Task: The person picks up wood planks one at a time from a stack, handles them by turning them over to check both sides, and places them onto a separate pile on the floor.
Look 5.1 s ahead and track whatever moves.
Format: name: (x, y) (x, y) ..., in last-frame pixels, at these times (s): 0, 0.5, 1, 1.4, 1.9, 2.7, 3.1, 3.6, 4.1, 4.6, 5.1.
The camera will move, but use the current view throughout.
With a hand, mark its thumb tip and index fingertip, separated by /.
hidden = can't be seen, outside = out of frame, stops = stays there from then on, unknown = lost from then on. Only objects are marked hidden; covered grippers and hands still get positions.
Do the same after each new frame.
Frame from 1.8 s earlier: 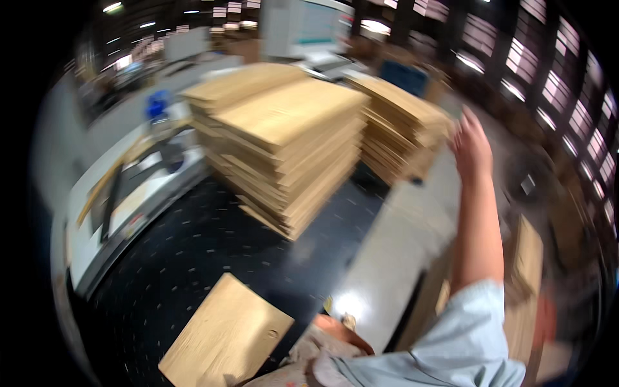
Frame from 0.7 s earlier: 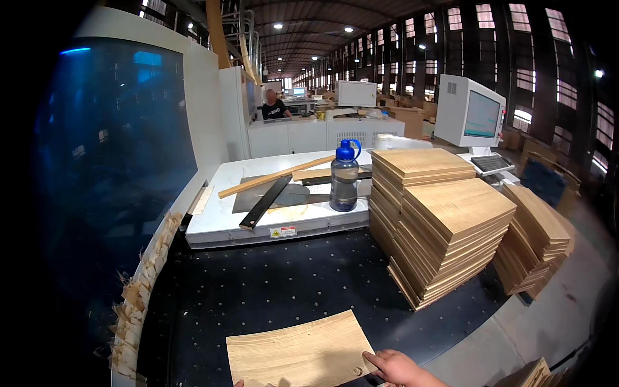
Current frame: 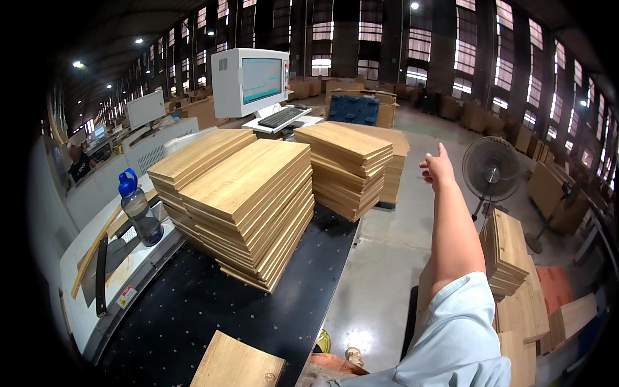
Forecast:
wood plank with drilled holes: (237, 365) (237, 365) (233, 386) outside outside outside outside outside outside outside outside
left hand: outside outside outside outside outside outside outside outside/(196, 386) outside (183, 374)/(178, 375) (182, 376)/(176, 376)
right hand: (426, 155)/(441, 144) (421, 144)/(432, 133) (341, 307)/(315, 295) (307, 360)/(276, 342) (293, 362)/(262, 354) outside/(248, 383) outside outside outside outside outside

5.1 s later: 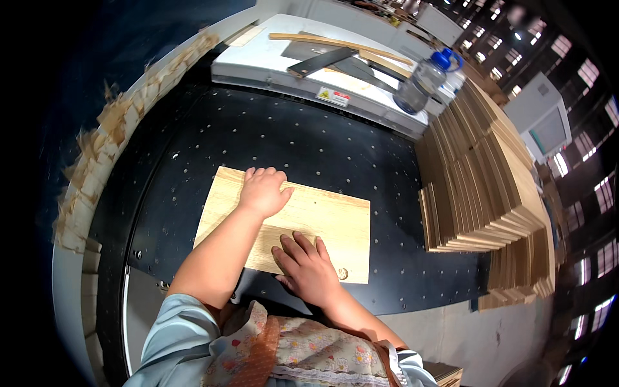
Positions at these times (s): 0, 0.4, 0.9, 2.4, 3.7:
wood plank with drilled holes: (287, 223) (291, 225) (290, 224) (340, 286) (340, 286)
wood plank with drilled holes: hidden hidden (215, 99) (326, 121) (297, 223)
left hand: (288, 190)/(281, 182) (195, 184)/(197, 170) (226, 254)/(211, 227) (257, 143)/(250, 128) (254, 280)/(263, 246)
right hand: (282, 276)/(277, 249) (372, 266)/(388, 249) (356, 274)/(368, 254) (351, 167)/(367, 160) (458, 236)/(484, 217)

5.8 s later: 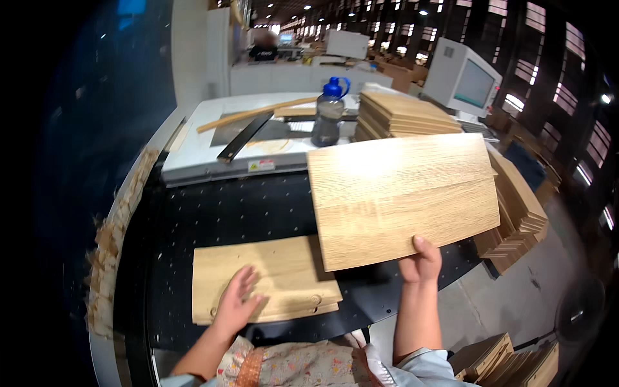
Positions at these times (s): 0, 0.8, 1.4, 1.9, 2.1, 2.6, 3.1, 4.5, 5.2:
plain wood plank: (404, 198) (308, 219) (316, 208) (321, 188) (248, 195) (227, 232) (231, 228) (228, 224) (209, 206)
left hand: (261, 298)/(251, 268) (257, 284)/(254, 255) (245, 281)/(242, 257) (237, 274)/(224, 250) (223, 253)/(234, 229) unknown
right hand: (420, 237)/(419, 213) (342, 259)/(339, 228) (319, 269)/(317, 238) (309, 263)/(310, 237) (293, 257)/(284, 229) (267, 286)/(242, 271) (275, 280)/(247, 266) (329, 287)/(320, 271) (386, 299)/(385, 291)

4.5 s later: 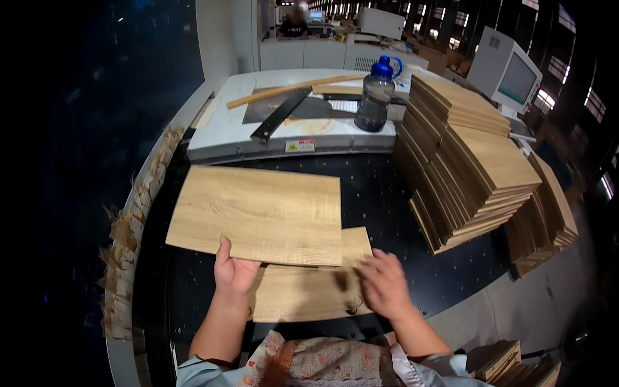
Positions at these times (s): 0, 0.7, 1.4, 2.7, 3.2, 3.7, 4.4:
plain wood plank: (259, 215) (236, 190) (232, 185) (215, 182) stops
left hand: (222, 235)/(239, 221) (220, 197)/(230, 200) (261, 203)/(263, 192) (253, 190)/(238, 191) (253, 189)/(238, 188) (249, 189)/(237, 188) (247, 187)/(237, 184)
right hand: (368, 286)/(361, 270) (419, 297)/(419, 288) (421, 295)/(422, 286) (420, 294)/(421, 286) (418, 296)/(419, 288) stops

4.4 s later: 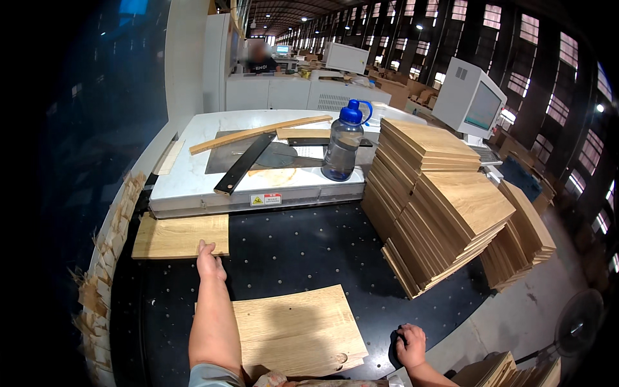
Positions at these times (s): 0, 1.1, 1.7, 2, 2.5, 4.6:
left hand: (213, 244)/(202, 239) (204, 239)/(198, 237) (327, 324)/(328, 301) (326, 326)/(329, 304) (322, 313)/(320, 292) unknown

